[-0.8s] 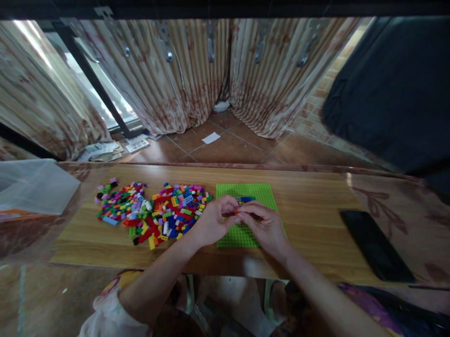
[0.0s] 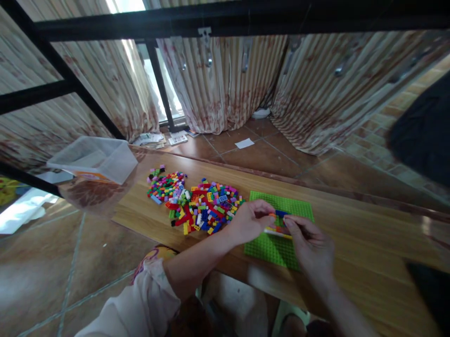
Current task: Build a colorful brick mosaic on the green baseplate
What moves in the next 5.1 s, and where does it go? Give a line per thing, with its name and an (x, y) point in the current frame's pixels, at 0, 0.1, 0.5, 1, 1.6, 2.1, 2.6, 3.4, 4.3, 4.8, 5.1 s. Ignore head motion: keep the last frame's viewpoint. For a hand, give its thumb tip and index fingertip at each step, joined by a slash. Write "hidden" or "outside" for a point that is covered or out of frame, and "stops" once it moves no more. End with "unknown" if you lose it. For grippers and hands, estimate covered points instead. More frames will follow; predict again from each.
small orange-red brick: (271, 215) (259, 198) (210, 186) hidden hidden hidden hidden hidden hidden hidden hidden
small purple brick: hidden hidden (229, 190) (231, 189) (279, 203) (285, 214) stops
left hand: (277, 218)/(275, 214) (262, 204)/(263, 201) (214, 188)/(211, 193) (213, 201)/(211, 203) (223, 197)/(217, 203) (258, 211)/(261, 210) (266, 221)/(269, 217) (267, 221)/(269, 218) (263, 217)/(266, 213) (264, 219)/(267, 217) (273, 233)/(277, 219)
right hand: (288, 221)/(285, 220) (287, 223)/(284, 221) (240, 212)/(237, 212) (235, 191)/(232, 189) (281, 204)/(273, 203) (286, 213)/(281, 217) (286, 215)/(282, 218) (286, 215)/(286, 217) (303, 204)/(299, 207) (298, 208)/(293, 209) (293, 214)/(289, 210)

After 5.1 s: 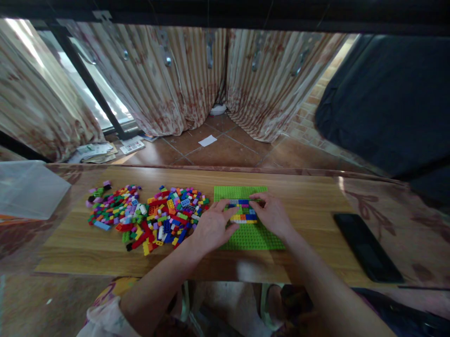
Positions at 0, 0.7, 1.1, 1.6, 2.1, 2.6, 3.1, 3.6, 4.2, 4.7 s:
light blue brick: hidden hidden hidden hidden hidden hidden (186, 199) (234, 209) (249, 205) (244, 209)
left hand: (236, 225)/(238, 210) (236, 226)/(238, 218) (237, 227)/(238, 220) (236, 227)/(239, 217) (234, 225)/(238, 218) (193, 200)/(194, 199) (187, 202)/(187, 203) (236, 208)/(235, 214) (235, 211)/(237, 213) (235, 216)/(240, 214)
right hand: (252, 202)/(248, 199) (243, 207)/(245, 203) (243, 208)/(245, 203) (245, 208)/(245, 203) (246, 207)/(244, 203) (246, 206)/(244, 203) (253, 200)/(247, 199) (239, 215)/(233, 208) (253, 208)/(249, 206) (247, 210)/(244, 208)

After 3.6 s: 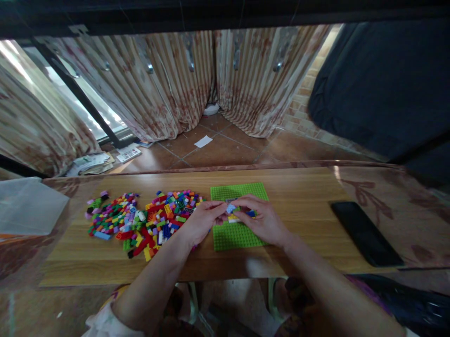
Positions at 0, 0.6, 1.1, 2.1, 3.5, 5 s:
light blue brick: (231, 208) (247, 202) (243, 207) stops
left hand: (232, 207)/(232, 212) (232, 210)/(235, 211) (233, 215)/(238, 212) (240, 219)/(241, 209) (239, 218)/(241, 209) (223, 204)/(226, 199)
right hand: (236, 213)/(229, 207) (250, 205)/(247, 204) (245, 208)/(242, 206) (250, 204)/(247, 205) (250, 204)/(247, 204) (249, 207)/(248, 206)

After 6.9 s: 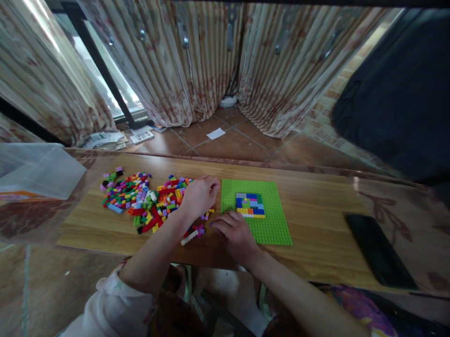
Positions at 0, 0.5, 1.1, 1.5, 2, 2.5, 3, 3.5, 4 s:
dark blue brick: (212, 224) (258, 194) (254, 204) (252, 204) (224, 222) (212, 225) stops
left hand: (216, 185)/(217, 190) (221, 190)/(223, 194) (222, 193)/(224, 196) (221, 192)/(223, 196) (204, 179)/(207, 181) (199, 178)/(202, 180) (200, 179)/(203, 182) (177, 166)/(183, 168) (169, 162)/(177, 164)
right hand: (216, 228)/(209, 227) (260, 196)/(259, 192) (258, 204)/(254, 205) (256, 204)/(253, 206) (231, 220)/(226, 223) (219, 222)/(213, 220) (201, 248)/(189, 237) (214, 211)/(209, 205) (214, 205)/(211, 205)

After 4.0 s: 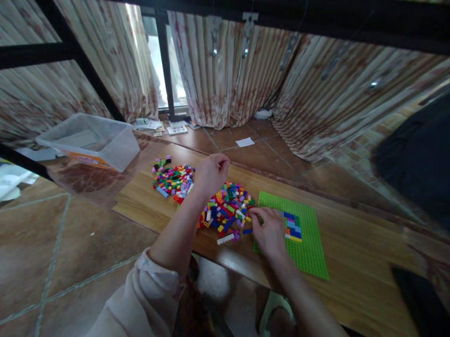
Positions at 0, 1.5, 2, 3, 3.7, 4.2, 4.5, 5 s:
small orange-red brick: hidden hidden hidden hidden hidden (278, 200) (267, 192) hidden
small teal-green brick: hidden hidden hidden (234, 186) (261, 195) (309, 219) (308, 218) (296, 224)
left hand: (227, 162)/(230, 165) (221, 156)/(226, 158) (223, 156)/(227, 159) (217, 151)/(222, 153) (264, 189)/(263, 193) (283, 208)/(279, 205) (274, 197)/(269, 194) (274, 200)/(269, 196)
right hand: (253, 213)/(248, 211) (248, 198)/(245, 199) (237, 192)/(235, 188) (237, 187)/(232, 186) (266, 199)/(261, 197) (312, 219)/(307, 218) (312, 220)/(305, 219) (298, 227)/(293, 229)

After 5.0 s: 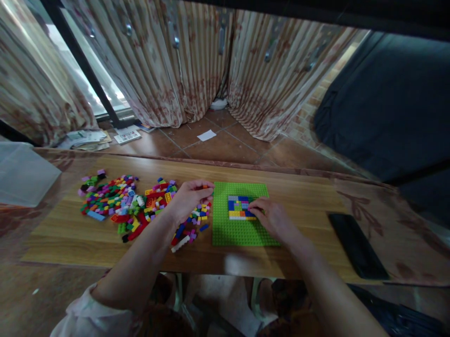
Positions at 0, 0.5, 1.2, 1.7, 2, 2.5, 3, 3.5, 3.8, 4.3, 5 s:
small teal-green brick: (248, 207) (246, 207) (246, 206) (246, 206) (246, 207) (245, 207) (245, 207) (245, 207) (245, 208) (245, 207) (235, 200)
left hand: (217, 192)/(215, 189) (216, 192)/(214, 189) (216, 191)/(214, 188) (216, 192)/(214, 189) (216, 192)/(214, 189) (217, 192)/(214, 190) (217, 193)/(215, 190) (217, 194)/(214, 190) (217, 194)/(215, 190) (220, 195)/(217, 193) (233, 207)/(235, 194)
right hand: (250, 209)/(247, 212) (250, 207)/(245, 210) (249, 206)/(250, 199) (247, 207)/(250, 199) (248, 207)/(250, 198) (246, 207)/(249, 198) (247, 207)/(249, 198) (246, 207)/(249, 198) (247, 207)/(249, 198) (247, 207)/(248, 198) (240, 210)/(237, 202)

